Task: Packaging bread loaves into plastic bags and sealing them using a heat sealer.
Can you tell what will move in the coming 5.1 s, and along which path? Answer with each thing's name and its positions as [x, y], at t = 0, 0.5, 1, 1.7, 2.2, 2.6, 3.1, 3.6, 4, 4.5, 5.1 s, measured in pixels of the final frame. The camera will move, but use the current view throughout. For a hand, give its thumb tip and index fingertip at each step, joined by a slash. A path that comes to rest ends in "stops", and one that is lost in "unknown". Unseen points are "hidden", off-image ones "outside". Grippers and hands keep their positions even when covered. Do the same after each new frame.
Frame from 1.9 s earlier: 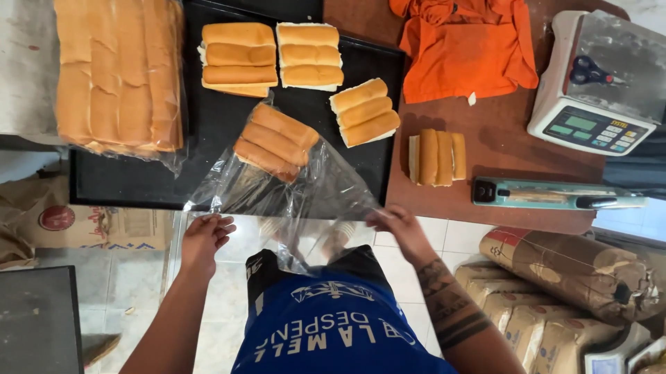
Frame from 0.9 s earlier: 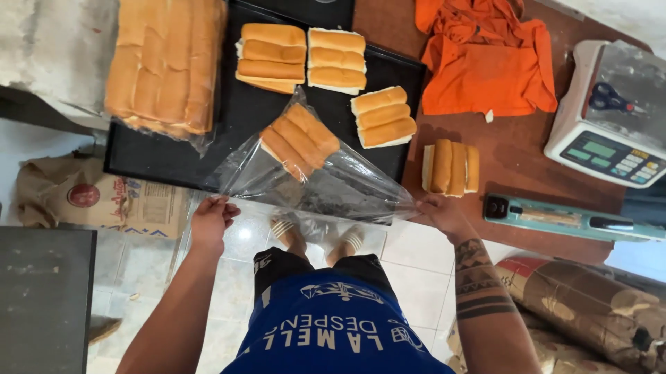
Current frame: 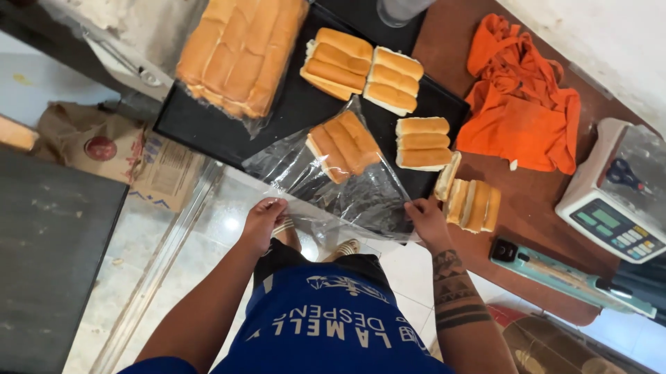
clear plastic bag with bread rolls: [338, 164] [339, 167] [346, 171] [354, 170] [352, 170] [357, 177] [354, 175] [349, 172] [348, 171] [356, 174] [363, 178]
left hand: [284, 200]/[283, 204] [302, 226]/[297, 220] [324, 245]/[324, 241] [348, 263]/[339, 257] [348, 264]/[344, 263] [351, 280]/[353, 288] [350, 294]/[348, 296] [343, 296]/[341, 296] [358, 293]/[349, 289] [405, 255]/[401, 250] [410, 268]/[409, 241]
right hand: [405, 204]/[407, 208] [411, 217]/[415, 217] [412, 233]/[414, 230] [441, 217]/[445, 226] [437, 227]/[440, 231] [423, 236]/[426, 241] [416, 239]/[413, 245] [417, 239]/[413, 243] [416, 242]/[412, 241] [417, 244]/[415, 249] [419, 250]/[416, 253]

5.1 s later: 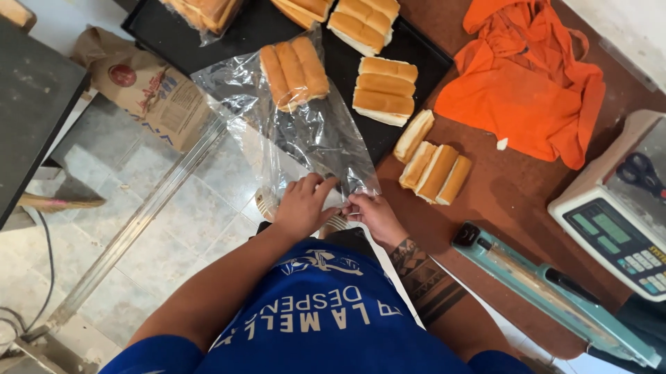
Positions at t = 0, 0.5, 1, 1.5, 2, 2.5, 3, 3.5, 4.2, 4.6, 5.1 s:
clear plastic bag with bread rolls: [295, 98] [293, 100] [293, 99] [280, 85] [280, 74] [297, 57] [324, 157] [367, 315] [446, 320] [477, 320] [469, 316]
left hand: [335, 213]/[335, 180] [283, 203]/[276, 185] [232, 125]/[234, 134] [230, 117]/[234, 133] [226, 81]/[229, 98] [281, 24]/[266, 36] [254, 102]/[204, 121] [323, 263]/[295, 254] [483, 265]/[467, 253] [504, 254]/[488, 248] [474, 265]/[448, 253]
right hand: [349, 195]/[346, 200] [372, 203]/[371, 212] [333, 110]/[335, 101] [291, 41]/[316, 43] [308, 50]/[318, 63] [342, 68]/[307, 72] [376, 162]/[344, 140] [407, 333]/[399, 282] [459, 335]/[456, 312] [492, 339]/[493, 321] [481, 330]/[477, 309]

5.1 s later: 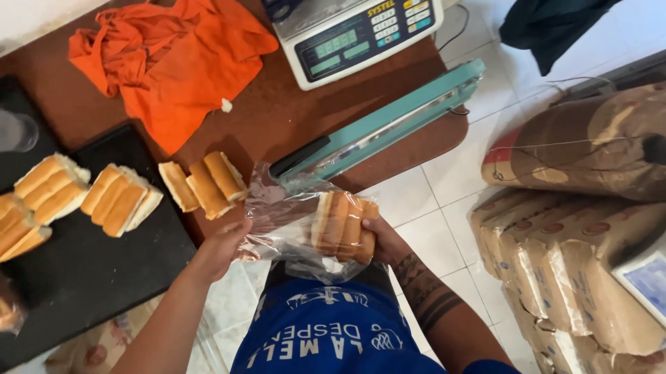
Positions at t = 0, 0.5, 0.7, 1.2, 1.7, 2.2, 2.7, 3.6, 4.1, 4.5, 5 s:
clear plastic bag with bread rolls: [333, 225] [342, 217] [349, 206] [369, 176] [373, 164] [377, 162] [391, 150] [413, 146] [412, 139] stops
left hand: [256, 215]/[260, 219] [263, 181]/[270, 192] [273, 154]/[280, 163] [318, 113]/[321, 118] [321, 105]/[324, 110] [305, 118]/[303, 125] [294, 117]/[294, 120] [368, 96]/[359, 94] [365, 71]/[364, 76] [364, 65]/[363, 72] [363, 63]/[361, 70]
right hand: [357, 219]/[352, 203] [365, 209]/[359, 190] [373, 204]/[374, 188] [392, 181]/[403, 171] [397, 166]/[409, 160] [399, 164]/[411, 158] [417, 153]/[427, 149] [436, 150]/[446, 143] [436, 141]/[440, 136] [439, 134]/[444, 137] [439, 134]/[445, 139]

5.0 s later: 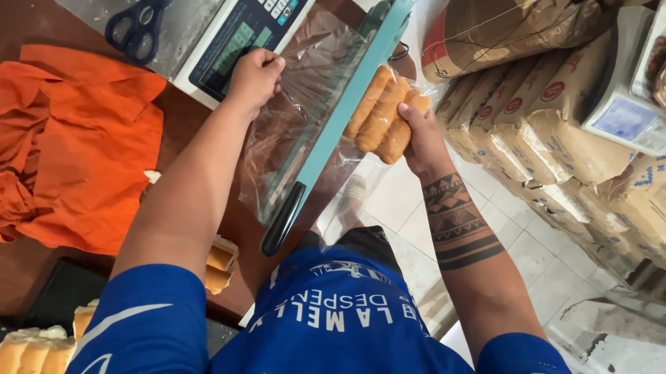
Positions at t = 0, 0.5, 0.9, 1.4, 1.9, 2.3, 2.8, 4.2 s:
left hand: [280, 59]/[282, 67] [266, 121]/[266, 126] [250, 128]/[253, 128] [258, 116]/[260, 116] [302, 212]/[286, 168] [298, 209]/[288, 170] [293, 205]/[286, 169] [291, 201]/[288, 172]
right hand: [404, 104]/[408, 102] [400, 105]/[405, 92] [400, 106]/[405, 91] [398, 105]/[404, 89] [399, 104]/[405, 89] [399, 102]/[404, 94] [397, 102]/[402, 94] [397, 104]/[404, 99]

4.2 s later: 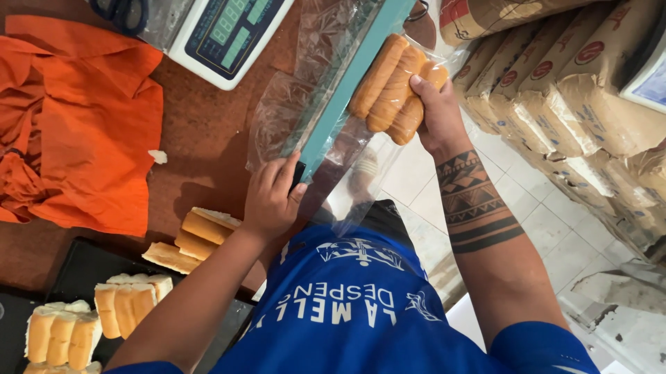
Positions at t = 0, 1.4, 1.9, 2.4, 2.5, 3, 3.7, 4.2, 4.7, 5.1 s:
clear plastic bag with bread rolls: [388, 90] [392, 92] [392, 93] [392, 106] [391, 110] [385, 136] [389, 143] [391, 163] [404, 185] [397, 179]
teal heat sealer: [341, 88] [340, 97] [339, 96] [340, 96] [341, 96] [343, 97] [349, 96] [354, 97] [354, 100] [361, 105]
right hand: [416, 77]/[423, 71] [417, 78]/[425, 76] [419, 80]/[426, 75] [416, 105]/[430, 91] [412, 111]/[431, 97] [407, 147]/[434, 135] [413, 157]/[438, 143] [416, 179]/[441, 165] [430, 203]/[454, 187] [427, 195]/[448, 178]

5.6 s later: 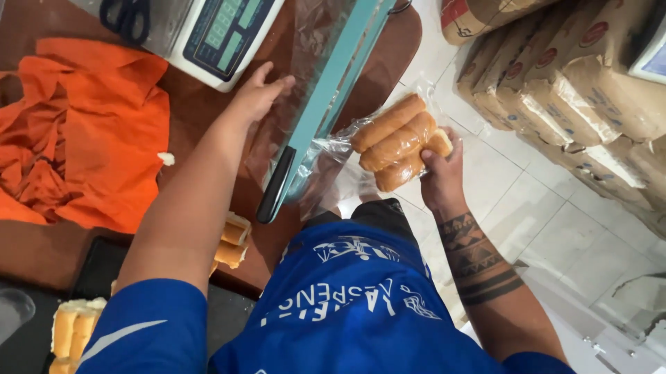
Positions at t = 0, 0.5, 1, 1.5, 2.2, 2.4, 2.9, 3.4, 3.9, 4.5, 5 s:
clear plastic bag with bread rolls: [391, 143] [395, 109] [392, 114] [398, 103] [409, 77] [404, 77] [402, 76] [403, 79] [401, 79] [398, 81] [396, 89]
left hand: [291, 82]/[271, 61] [275, 57]/[280, 31] [248, 57]/[249, 41] [274, 38]/[280, 15] [302, 86]/[284, 68] [313, 170]/[285, 121] [299, 166]/[287, 135] [299, 165]/[286, 137] [298, 161]/[289, 137] stops
right hand: [424, 152]/[442, 132] [427, 114]/[442, 87] [424, 122]/[437, 97] [431, 109]/[441, 83] [443, 78]/[453, 48] [439, 78]/[447, 47] [437, 80]/[446, 50] [437, 82]/[446, 53] [435, 82]/[443, 52] [430, 80]/[441, 51] [432, 89]/[412, 77]

